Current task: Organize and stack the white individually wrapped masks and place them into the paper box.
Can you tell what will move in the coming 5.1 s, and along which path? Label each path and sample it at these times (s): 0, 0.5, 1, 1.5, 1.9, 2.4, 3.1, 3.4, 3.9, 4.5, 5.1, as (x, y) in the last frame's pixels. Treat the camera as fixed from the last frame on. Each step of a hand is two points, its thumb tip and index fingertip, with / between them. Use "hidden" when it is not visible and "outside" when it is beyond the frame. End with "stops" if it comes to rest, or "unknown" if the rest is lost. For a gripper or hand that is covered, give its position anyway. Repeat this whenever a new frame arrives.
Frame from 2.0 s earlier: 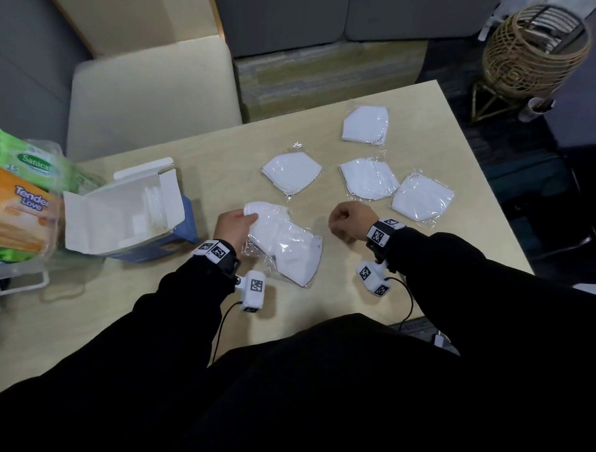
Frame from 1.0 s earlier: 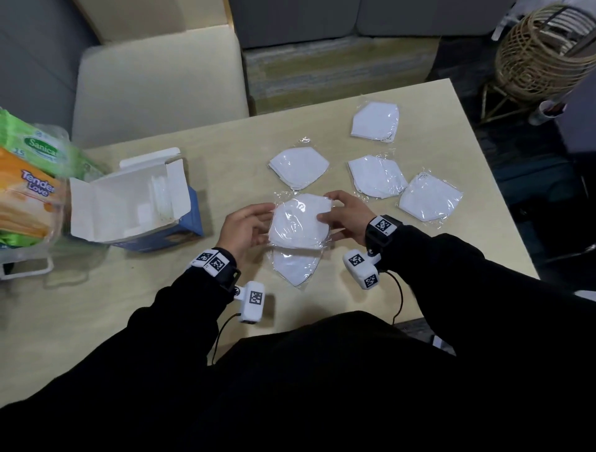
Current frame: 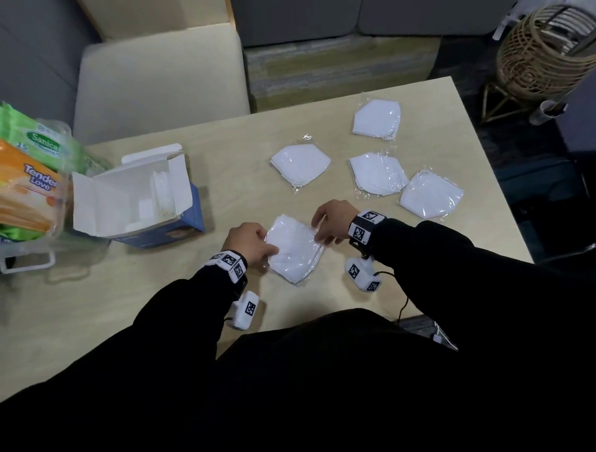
white wrapped mask: (301, 164) (301, 164) (304, 159) (292, 159) (292, 162) (287, 179) (291, 224) (295, 242) (298, 245) stops
left hand: (277, 251)/(265, 244) (284, 249)/(276, 234) (299, 185)/(302, 159) (297, 179)/(287, 174) (271, 178)/(278, 174) (279, 208)/(273, 200) (272, 241)/(266, 237) (273, 260)/(266, 247) (278, 253)/(278, 234) (296, 205)/(292, 183) (366, 139)/(371, 113)
right hand: (317, 242)/(315, 229) (325, 236)/(323, 229) (330, 173)/(335, 162) (306, 171)/(307, 161) (311, 167)/(314, 171) (306, 208)/(306, 204) (316, 226)/(318, 216) (320, 242)/(324, 231) (323, 248)/(325, 234) (361, 195)/(383, 167) (371, 204)/(377, 169)

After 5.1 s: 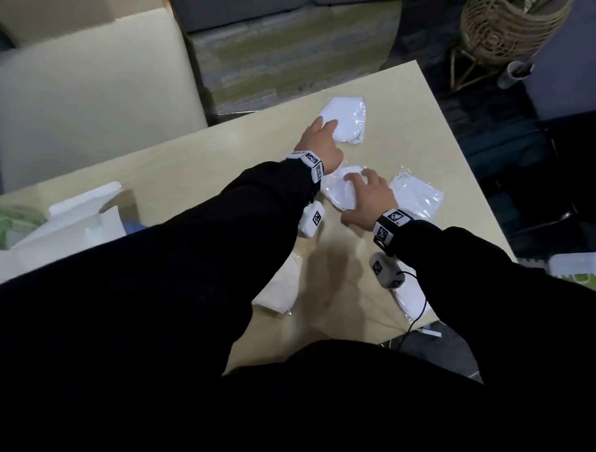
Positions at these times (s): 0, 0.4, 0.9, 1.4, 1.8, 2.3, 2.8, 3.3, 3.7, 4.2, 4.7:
white wrapped mask: (344, 186) (352, 182) (336, 192) (306, 223) (293, 237) (264, 280) hidden hidden hidden hidden hidden
white wrapped mask: (345, 119) (325, 129) (262, 154) (238, 209) (214, 226) (253, 271) (259, 264) (273, 271) (274, 272) (266, 257) (266, 257)
white wrapped mask: (416, 196) (416, 196) (416, 196) (416, 196) (416, 196) (416, 196) (416, 196) (416, 196) (416, 196) (416, 196) (376, 212)
white wrapped mask: (409, 294) (409, 294) (409, 294) (409, 294) (409, 294) (409, 294) (409, 294) (409, 294) (409, 294) (409, 294) (422, 295)
left hand: (330, 151)/(332, 119) (316, 160)/(320, 151) (250, 172)/(248, 159) (221, 232)/(220, 216) (202, 249)/(197, 232) (237, 266)/(222, 240) (241, 275)/(235, 256) (254, 280)/(247, 263) (254, 271)/(239, 241) (364, 255)/(369, 218) (364, 260)/(376, 224)
right hand: (344, 220)/(347, 180) (365, 193)/(355, 182) (348, 198)/(355, 203) (313, 227)/(319, 233) (299, 236)/(295, 232) (261, 273)/(259, 268) (274, 273)/(285, 261) (292, 274)/(296, 255) (294, 258)/(309, 244) (407, 251)/(424, 241) (401, 278)/(432, 246)

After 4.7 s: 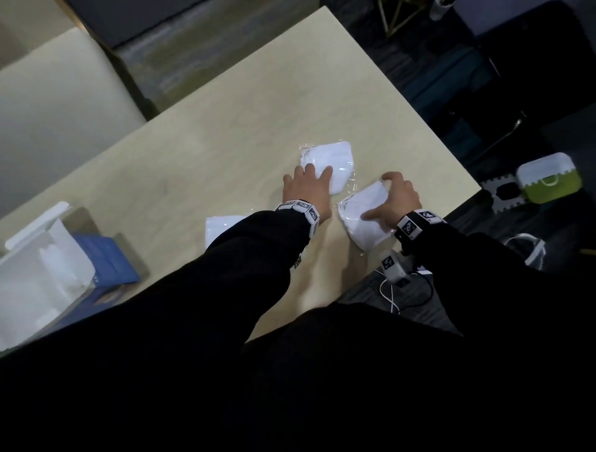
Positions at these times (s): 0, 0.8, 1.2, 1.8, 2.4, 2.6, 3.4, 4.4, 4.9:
white wrapped mask: (329, 165) (319, 174) (248, 183) (203, 204) (212, 210) (224, 223) hidden hidden hidden
white wrapped mask: (366, 215) (306, 198) (209, 220) hidden hidden hidden hidden hidden hidden
stack of white wrapped masks: (223, 229) (223, 229) (223, 229) (223, 229) (223, 229) (223, 229) (207, 214) (215, 227) (190, 230)
left hand: (324, 210)/(326, 173) (291, 192)/(300, 182) (241, 198)/(235, 185) (174, 231)/(165, 222) (188, 237)/(176, 231) (201, 246)/(184, 230) (221, 246)/(198, 215) (231, 245)/(189, 228) (206, 251)/(163, 228)
right hand: (363, 217)/(384, 180) (332, 156)/(319, 170) (265, 187)/(263, 177) (212, 200)/(217, 187) (222, 201)/(221, 199) (233, 202)/(240, 215) (230, 231)/(220, 198) (231, 246)/(227, 204) (218, 257)/(199, 209)

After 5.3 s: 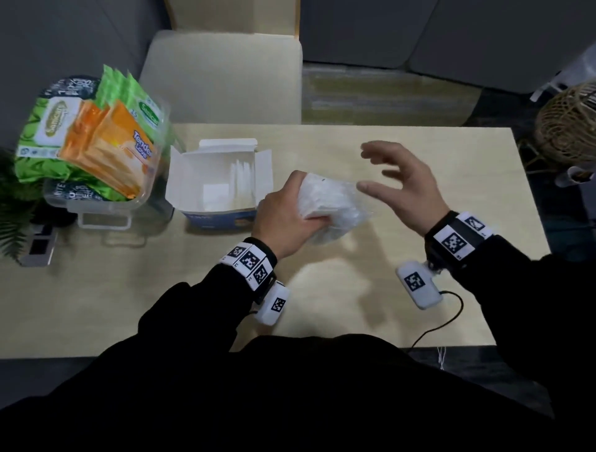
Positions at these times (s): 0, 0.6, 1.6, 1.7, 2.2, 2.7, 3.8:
stack of white wrapped masks: (329, 207) (246, 201) (173, 135) (181, 146) (173, 118) (158, 91) (186, 156)
left hand: (332, 218)/(310, 185) (259, 214)/(247, 173) (202, 157)/(154, 131) (203, 172)/(164, 144) (176, 133)/(149, 104) (164, 100)/(147, 69) (197, 188)/(184, 160)
right hand: (358, 186)/(364, 153) (261, 179)/(263, 179) (218, 152)/(192, 120) (221, 160)/(197, 133) (213, 140)/(207, 119) (194, 99)/(207, 43) (189, 161)/(217, 149)

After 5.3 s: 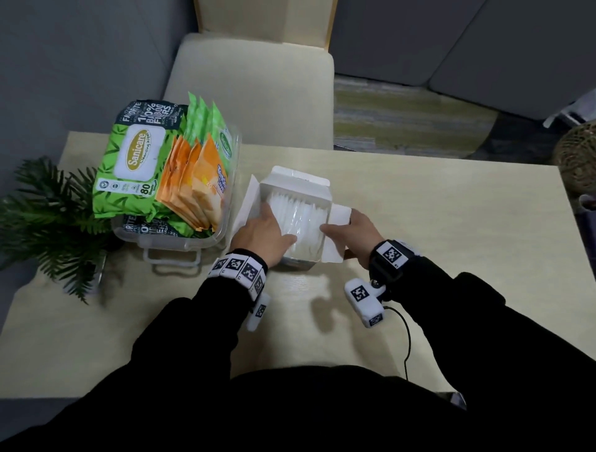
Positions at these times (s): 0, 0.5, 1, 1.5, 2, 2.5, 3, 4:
stack of white wrapped masks: (298, 224) (326, 228) (336, 230) (388, 235) (389, 231) hidden hidden hidden
blue KN95 paper box: (296, 224) (323, 226) (333, 228) (387, 230) (387, 233) (393, 231) (395, 232) (390, 217)
left hand: (294, 233)/(265, 204) (326, 249)/(290, 199) (318, 236)/(295, 195) (377, 216)/(362, 195) (363, 234)/(361, 210) (357, 229)/(357, 185) (371, 241)/(380, 221) (369, 233)/(367, 226)
right hand: (322, 229)/(329, 217) (357, 229)/(355, 214) (369, 236)/(367, 211) (422, 237)/(416, 205) (419, 240)/(428, 206) (425, 227)/(423, 204) (418, 255)/(424, 227) (405, 240)/(404, 230)

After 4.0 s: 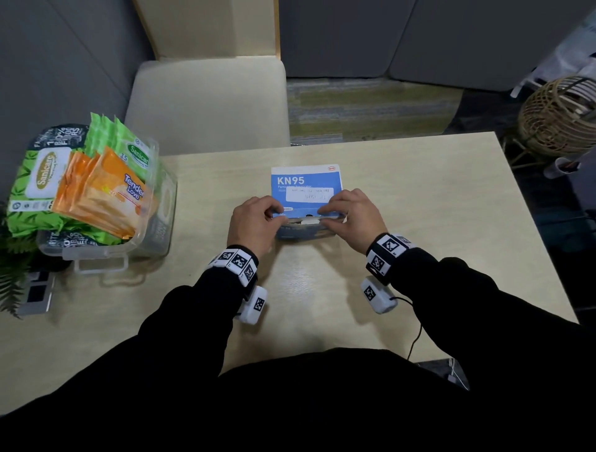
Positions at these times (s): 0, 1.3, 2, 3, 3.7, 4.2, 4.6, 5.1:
left hand: (286, 219)/(283, 213) (298, 230)/(287, 218) (305, 227)/(307, 221) (305, 222)/(305, 217) (305, 224)/(303, 215) (306, 215)/(300, 201) (294, 222)/(298, 205) (282, 211)/(273, 203)
right hand: (322, 221)/(322, 212) (327, 230)/(320, 222) (326, 224)/(322, 213) (323, 220)/(321, 180) (323, 217)/(319, 179) (322, 225)/(319, 182) (328, 222)/(320, 181) (320, 221)/(330, 174)

